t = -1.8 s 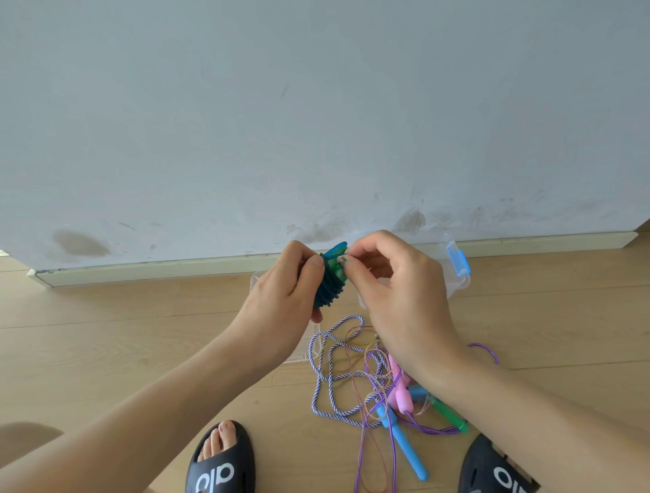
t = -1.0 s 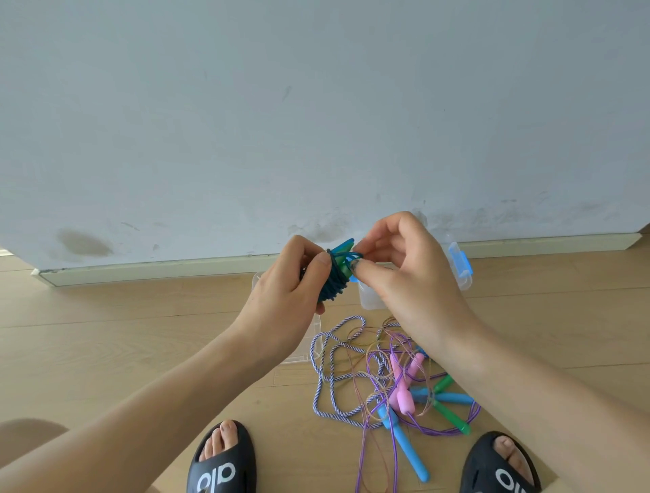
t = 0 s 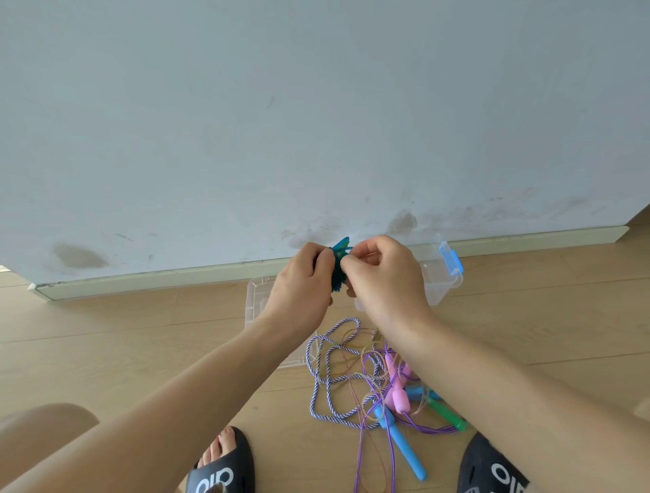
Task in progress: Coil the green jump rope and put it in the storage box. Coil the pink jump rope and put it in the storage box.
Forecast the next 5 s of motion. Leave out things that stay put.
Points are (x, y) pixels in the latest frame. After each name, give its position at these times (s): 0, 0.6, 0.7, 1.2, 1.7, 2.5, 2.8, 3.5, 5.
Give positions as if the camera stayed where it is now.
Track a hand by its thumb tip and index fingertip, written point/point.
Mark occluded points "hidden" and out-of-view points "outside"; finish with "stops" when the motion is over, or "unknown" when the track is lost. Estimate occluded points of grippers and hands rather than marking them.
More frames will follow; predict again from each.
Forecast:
green jump rope with teal cord: (338, 263) (364, 276) (351, 269) (371, 236) (360, 269) (367, 283) stops
green-handled jump rope with pink cord: (443, 410) (443, 410) (443, 410) hidden hidden (438, 362) (430, 369) (478, 328) (359, 245)
left hand: (328, 250)/(340, 264) (342, 249)/(356, 254) (338, 246)/(349, 252) (354, 234)/(357, 247) (352, 272)/(352, 275) (365, 344)/(355, 358) (367, 336)/(371, 297) (314, 200)/(297, 231) (354, 270)/(365, 259)
right hand: (349, 260)/(349, 252) (374, 252)/(369, 249) (360, 240)/(366, 248) (365, 251)/(367, 253) (360, 287)/(365, 282) (415, 381)/(420, 376) (389, 330)/(392, 333) (396, 285)/(398, 300) (374, 204)/(382, 213)

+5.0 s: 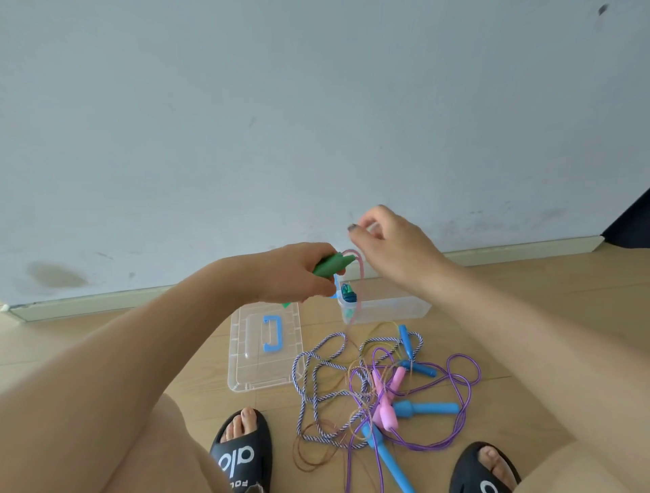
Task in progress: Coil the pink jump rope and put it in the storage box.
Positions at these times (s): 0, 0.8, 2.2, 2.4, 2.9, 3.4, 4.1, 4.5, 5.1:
green-handled jump rope with pink cord: (331, 266) (337, 262) (323, 275) (326, 277) (319, 280) (316, 220) (310, 247) (322, 297) (333, 260)
left hand: (333, 288)/(345, 277) (349, 276)/(321, 287) (344, 291)/(312, 276) (344, 292)/(319, 283) (347, 289)/(311, 291) (334, 212)/(310, 264) (325, 248)/(307, 261) (337, 313)/(325, 296) (337, 279)/(329, 264)
right hand: (352, 222)/(360, 230) (350, 232)/(364, 255) (331, 258)/(341, 282) (337, 253)/(342, 275) (323, 268)/(337, 292) (332, 234)/(350, 274) (337, 248)/(346, 277) (317, 229)/(357, 258) (332, 252)/(346, 266)

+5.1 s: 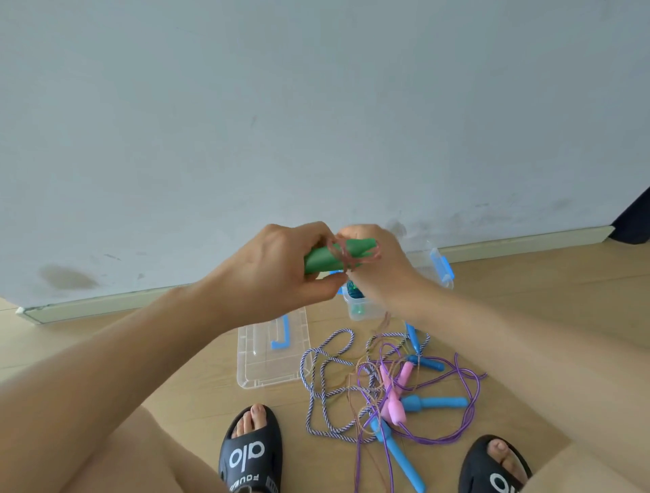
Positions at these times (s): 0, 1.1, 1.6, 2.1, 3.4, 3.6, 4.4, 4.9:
green-handled jump rope with pink cord: (336, 256) (293, 239) (350, 283) (363, 278) (349, 295) (376, 305) (303, 269) (363, 285)
left hand: (341, 276)/(332, 261) (306, 273)/(297, 271) (333, 283)/(328, 282) (349, 289)/(345, 287) (342, 301)/(322, 298) (364, 311)/(334, 307) (291, 280)/(275, 286) (347, 292)/(337, 287)
right hand: (335, 248)/(349, 262) (323, 282)/(351, 300) (326, 244)/(379, 255) (336, 257)/(373, 276) (306, 254)/(370, 256) (317, 243)/(379, 242) (326, 261)/(373, 285) (332, 250)/(375, 272)

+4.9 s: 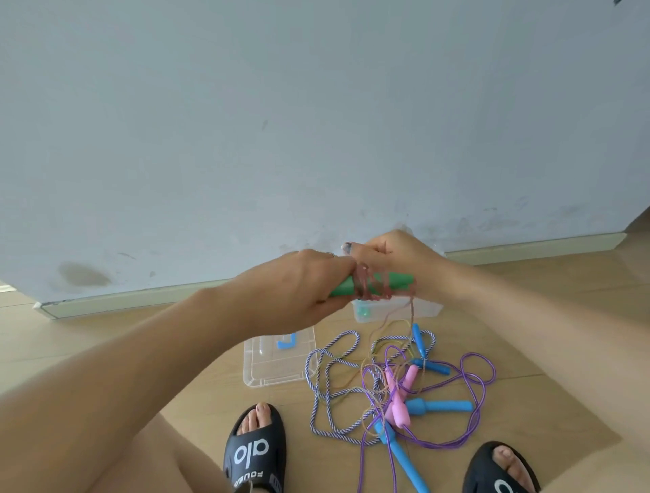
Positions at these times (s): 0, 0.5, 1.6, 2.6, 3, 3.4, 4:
green-handled jump rope with pink cord: (369, 285) (349, 256) (356, 297) (314, 264) (388, 312) (364, 266) (342, 292)
left hand: (353, 291)/(343, 286) (346, 275)/(322, 284) (346, 298)/(330, 306) (296, 281)/(287, 284) (359, 317)/(352, 312) (356, 287)/(347, 271) (325, 303)/(331, 299)
right hand: (339, 249)/(380, 272) (356, 256)/(378, 295) (319, 242)/(358, 271) (320, 272)/(368, 291) (331, 233)/(387, 237) (374, 279)/(381, 280) (334, 257)/(389, 280)

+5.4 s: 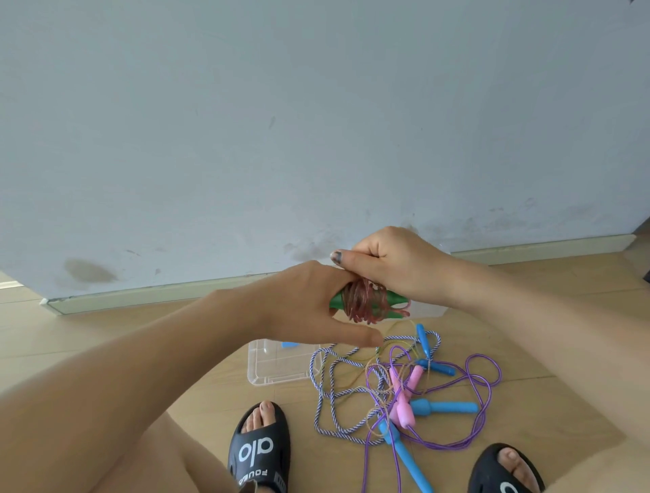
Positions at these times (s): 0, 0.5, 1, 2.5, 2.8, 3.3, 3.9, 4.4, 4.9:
green-handled jump rope with pink cord: (365, 301) (362, 277) (353, 256) (341, 249) (339, 248) (342, 247) (339, 239) stops
left hand: (377, 331)/(347, 310) (379, 286)/(374, 285) (365, 261)/(368, 253) (351, 252)/(352, 245) (352, 251)/(350, 244) (356, 245)/(353, 242) (352, 231)/(349, 235) stops
right hand: (334, 254)/(383, 271) (353, 246)/(381, 260) (373, 266)/(385, 263) (376, 253)/(378, 245) (380, 253)/(375, 243) (379, 245)/(375, 239) (365, 234)/(368, 233) (365, 221)/(366, 220) (372, 223)/(370, 222)

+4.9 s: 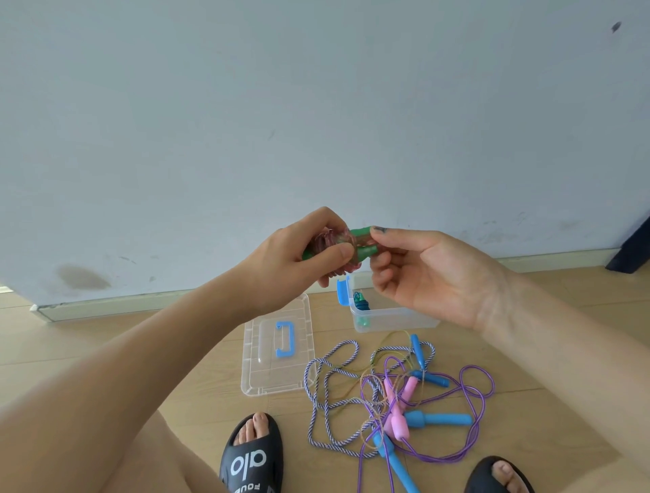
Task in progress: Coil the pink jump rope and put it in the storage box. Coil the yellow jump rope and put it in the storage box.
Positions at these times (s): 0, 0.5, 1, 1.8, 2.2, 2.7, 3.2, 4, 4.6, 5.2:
green-handled jump rope with pink cord: (337, 249) (343, 245) (337, 240) (354, 234) (348, 232) (354, 239) (367, 234) (377, 300) stops
left hand: (348, 247)/(346, 245) (353, 240)/(353, 239) (349, 237)/(346, 236) (362, 229)/(352, 231) (354, 223)/(350, 228) (362, 230)/(354, 230) (360, 215)/(372, 235) (345, 289)/(343, 294) (358, 333)/(340, 346) (376, 354)/(369, 348)
right hand: (370, 238)/(368, 236) (373, 229)/(368, 232) (366, 226)/(372, 238) (374, 235)/(375, 233) (367, 233)/(368, 231) (376, 217)/(377, 234) (368, 227)/(365, 237) (377, 298)/(378, 305) (383, 314)/(386, 313) (410, 371)/(406, 374)

